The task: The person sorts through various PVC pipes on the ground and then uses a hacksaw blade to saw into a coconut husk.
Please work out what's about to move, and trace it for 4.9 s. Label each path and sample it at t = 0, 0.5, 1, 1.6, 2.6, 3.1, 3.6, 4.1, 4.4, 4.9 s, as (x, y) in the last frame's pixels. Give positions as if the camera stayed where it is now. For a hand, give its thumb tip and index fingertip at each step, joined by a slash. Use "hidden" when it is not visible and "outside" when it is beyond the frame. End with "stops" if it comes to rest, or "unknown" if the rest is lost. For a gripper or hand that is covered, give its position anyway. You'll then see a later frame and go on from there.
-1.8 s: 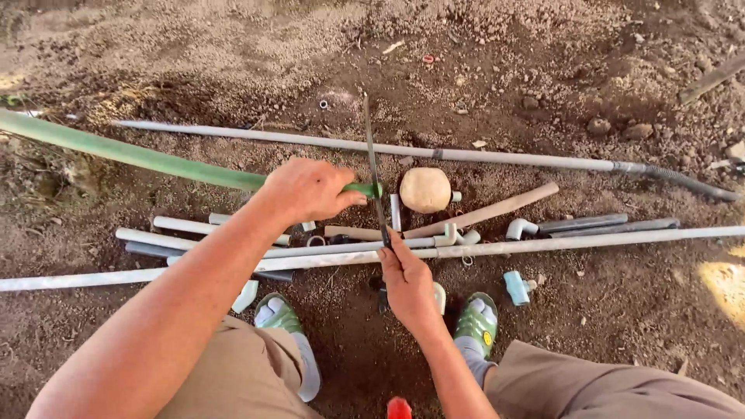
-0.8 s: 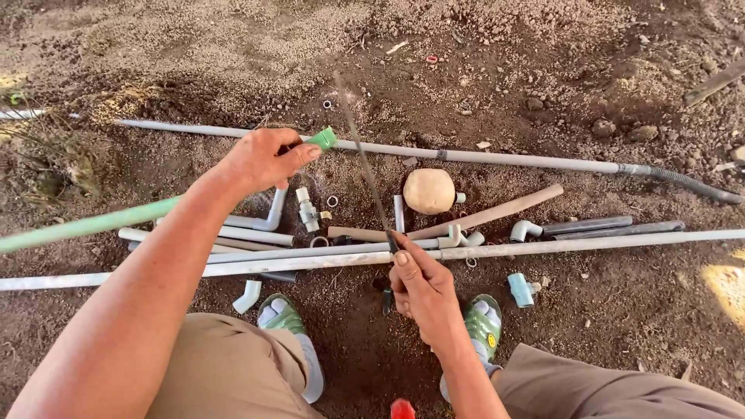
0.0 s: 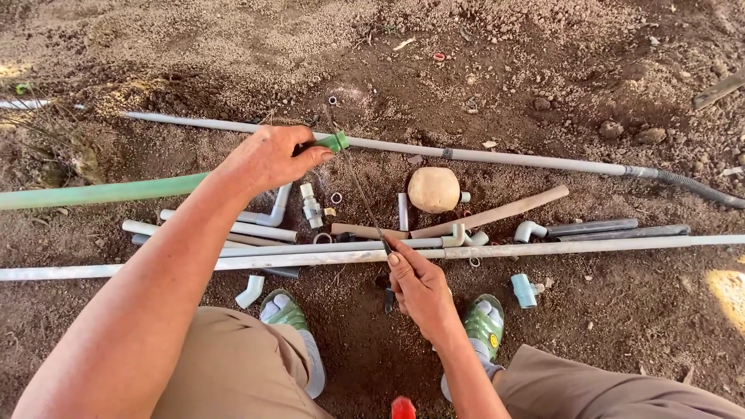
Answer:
green plastic pipe: (163, 187) (194, 180) (191, 172) (207, 178) (203, 180) (181, 188) (202, 202) (193, 200) (183, 196) (176, 194)
hacksaw blade: (357, 184) (382, 178) (375, 169) (395, 165) (376, 174) (361, 182) (382, 166) (393, 163) (370, 170) (363, 174)
left hand: (324, 158)/(309, 166) (360, 186)/(339, 189) (360, 186)/(333, 189) (378, 196)/(357, 196) (364, 190)/(338, 200) (327, 151)/(308, 168) (372, 194)/(350, 204) (348, 181)/(325, 186) (347, 172)/(324, 176) (344, 168)/(322, 170)
right hand: (395, 261)/(389, 237) (409, 252)/(400, 237) (397, 260)/(390, 242) (412, 253)/(405, 236) (393, 258)/(388, 243) (396, 260)/(390, 248) (409, 248)/(403, 233) (414, 252)/(409, 228) (399, 255)/(395, 231) (394, 259)/(389, 236)

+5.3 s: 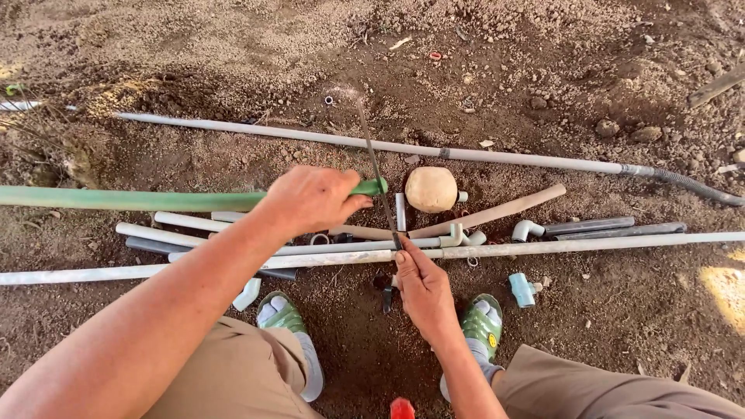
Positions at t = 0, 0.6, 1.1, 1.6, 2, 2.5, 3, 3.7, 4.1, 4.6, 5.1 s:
green plastic pipe: (189, 203) (177, 205) (202, 206) (187, 220) (201, 209) (200, 211) (185, 207) (214, 220) (196, 219) (200, 212) (200, 226)
hacksaw blade: (378, 177) (363, 178) (389, 173) (367, 176) (382, 177) (381, 169) (368, 175) (392, 168) (368, 184) (369, 178) (374, 178)
left hand: (364, 198)/(342, 197) (343, 174)/(323, 183) (371, 194)/(349, 199) (348, 177)/(329, 184) (364, 190)/(343, 197) (359, 174)/(341, 179) (345, 168)/(326, 173) (382, 203)/(359, 205) (349, 186)/(329, 197) (354, 178)/(334, 190) (359, 186)/(341, 194)
right hand: (403, 257)/(398, 239) (390, 268)/(385, 251) (404, 256)/(401, 240) (400, 259)/(395, 244) (400, 257)/(396, 242) (410, 254)/(398, 237) (402, 258)/(396, 241) (415, 256)/(411, 241) (394, 268)/(391, 251) (396, 265)/(393, 250) (405, 258)/(399, 242)

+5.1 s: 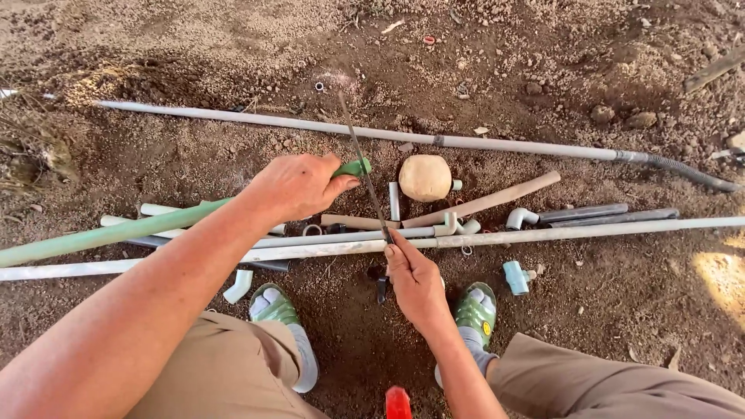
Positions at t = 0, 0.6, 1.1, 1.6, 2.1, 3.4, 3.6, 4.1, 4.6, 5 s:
green plastic pipe: (180, 219) (189, 205) (178, 202) (191, 191) (181, 201) (192, 206) (181, 201) (184, 197) (174, 213) (174, 181)
hacksaw blade: (363, 166) (365, 165) (365, 165) (384, 159) (374, 170) (366, 170) (356, 170) (367, 165) (396, 147) (361, 166)
left hand: (347, 176)/(329, 184) (348, 162)/(326, 173) (351, 175)/(328, 176) (374, 193)/(349, 193) (356, 174)/(335, 181) (349, 175)/(330, 186) (336, 163)/(316, 175) (346, 164)/(328, 174) (337, 156)/(321, 171) (334, 155)/(318, 156)
right hand: (395, 249)/(390, 232) (395, 250)/(390, 232) (397, 248)/(391, 232) (403, 245)/(398, 229) (394, 253)/(389, 238) (386, 255)/(383, 240) (382, 257)/(379, 242) (386, 248)/(384, 234) (415, 239)/(401, 228) (401, 244)/(388, 230)

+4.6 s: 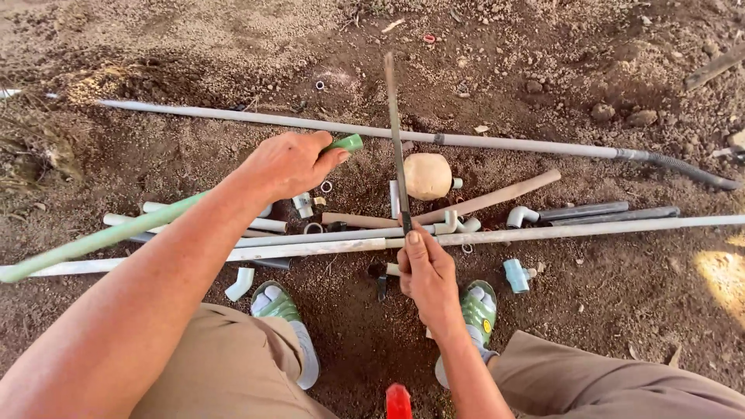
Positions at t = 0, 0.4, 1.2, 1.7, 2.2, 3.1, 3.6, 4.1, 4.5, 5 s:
green plastic pipe: (177, 209) (176, 178) (197, 188) (174, 193) (206, 178) (352, 173) (353, 172) (351, 178) stops
hacksaw blade: (397, 144) (362, 163) (378, 153) (362, 165) (532, 71) (468, 167) (458, 177) (456, 184) (455, 182) (459, 175)
left hand: (338, 153)/(322, 169) (336, 152)/(319, 154) (365, 178)/(341, 177) (332, 146)/(314, 158) (351, 188)/(331, 193) (438, 174)/(427, 168) (442, 185)/(435, 157) (419, 183)/(423, 156) (419, 177)/(423, 153) (416, 177)/(424, 156)
right hand: (415, 236)/(402, 225) (402, 241)/(389, 228) (405, 243)/(394, 229) (395, 245)/(384, 237) (545, 91)/(531, 108) (475, 187)/(472, 179) (474, 209)/(469, 202) (474, 218)/(469, 212) (477, 218)/(472, 214) (472, 202)/(470, 199)

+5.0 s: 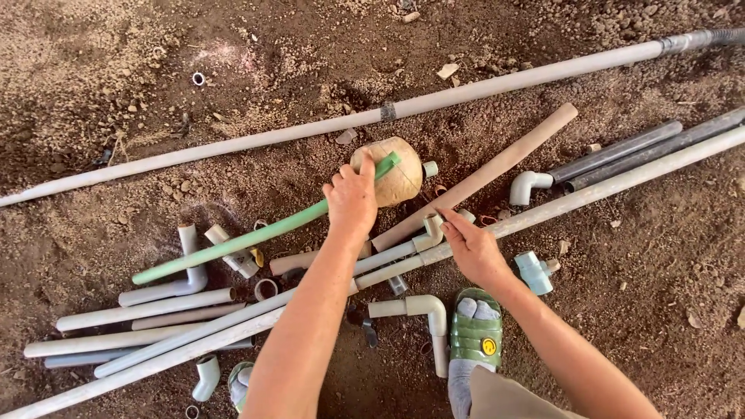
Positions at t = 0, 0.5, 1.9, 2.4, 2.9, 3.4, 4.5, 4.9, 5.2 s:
hacksaw blade: (417, 186) (415, 191) (409, 185) (409, 184) (413, 184) (401, 170) (418, 193) (417, 192) (406, 169)
left hand: (362, 192)/(364, 158) (367, 193)/(367, 159) (363, 191)/(359, 155) (352, 187)/(349, 176) (353, 184)/(350, 188) stops
right hand: (442, 228)/(440, 213) (441, 234)/(435, 216) (438, 232)/(436, 215) (443, 235)/(441, 218) (446, 236)/(443, 218) (430, 215)/(429, 197) (457, 245)/(447, 227) (456, 243)/(446, 225) (438, 219)/(430, 199)

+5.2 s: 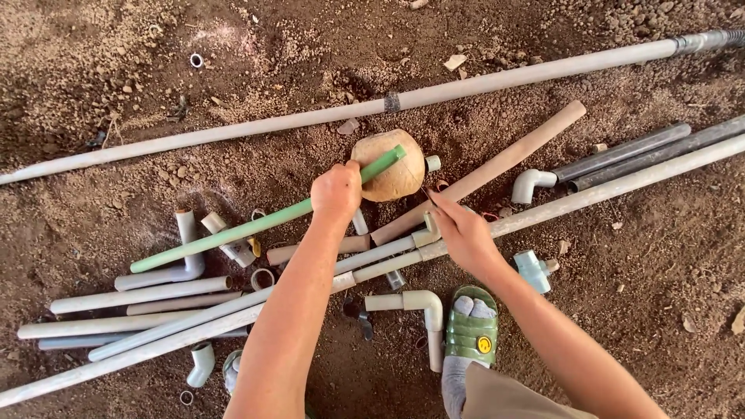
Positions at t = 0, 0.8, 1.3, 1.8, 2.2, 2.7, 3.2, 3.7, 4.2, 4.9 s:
hacksaw blade: (409, 163) (418, 185) (400, 156) (412, 168) (403, 156) (404, 160) (413, 190) (395, 144) (414, 190) (398, 153)
right hand: (440, 215)/(432, 194) (456, 245)/(448, 221) (427, 201)/(422, 179) (439, 218)/(435, 195) (425, 205)/(421, 181) (430, 209)/(426, 184) (441, 245)/(437, 220) (417, 189)/(415, 166) (435, 242)/(433, 218) (425, 196)/(418, 180)

